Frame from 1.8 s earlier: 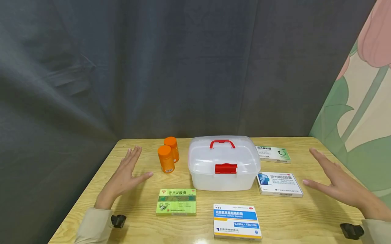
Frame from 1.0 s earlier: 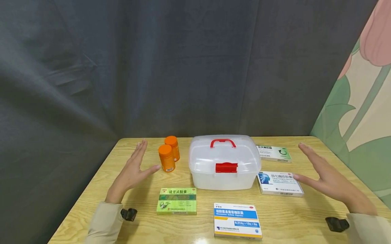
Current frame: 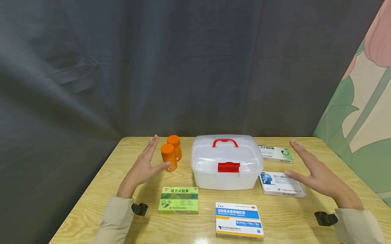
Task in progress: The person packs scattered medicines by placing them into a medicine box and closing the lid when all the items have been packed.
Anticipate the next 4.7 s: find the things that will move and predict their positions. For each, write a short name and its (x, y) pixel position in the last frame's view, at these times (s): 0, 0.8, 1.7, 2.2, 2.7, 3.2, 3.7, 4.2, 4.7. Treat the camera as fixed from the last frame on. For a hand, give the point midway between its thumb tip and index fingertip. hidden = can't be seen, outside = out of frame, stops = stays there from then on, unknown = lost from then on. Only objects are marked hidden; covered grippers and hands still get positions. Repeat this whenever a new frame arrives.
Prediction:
left hand: (167, 151) (175, 152) (181, 154) (184, 154) (187, 155) (189, 158) (191, 158) (192, 159) (196, 160)
right hand: (294, 158) (291, 157) (288, 158) (285, 159) (279, 160) (276, 161) (273, 162) (271, 162) (269, 162)

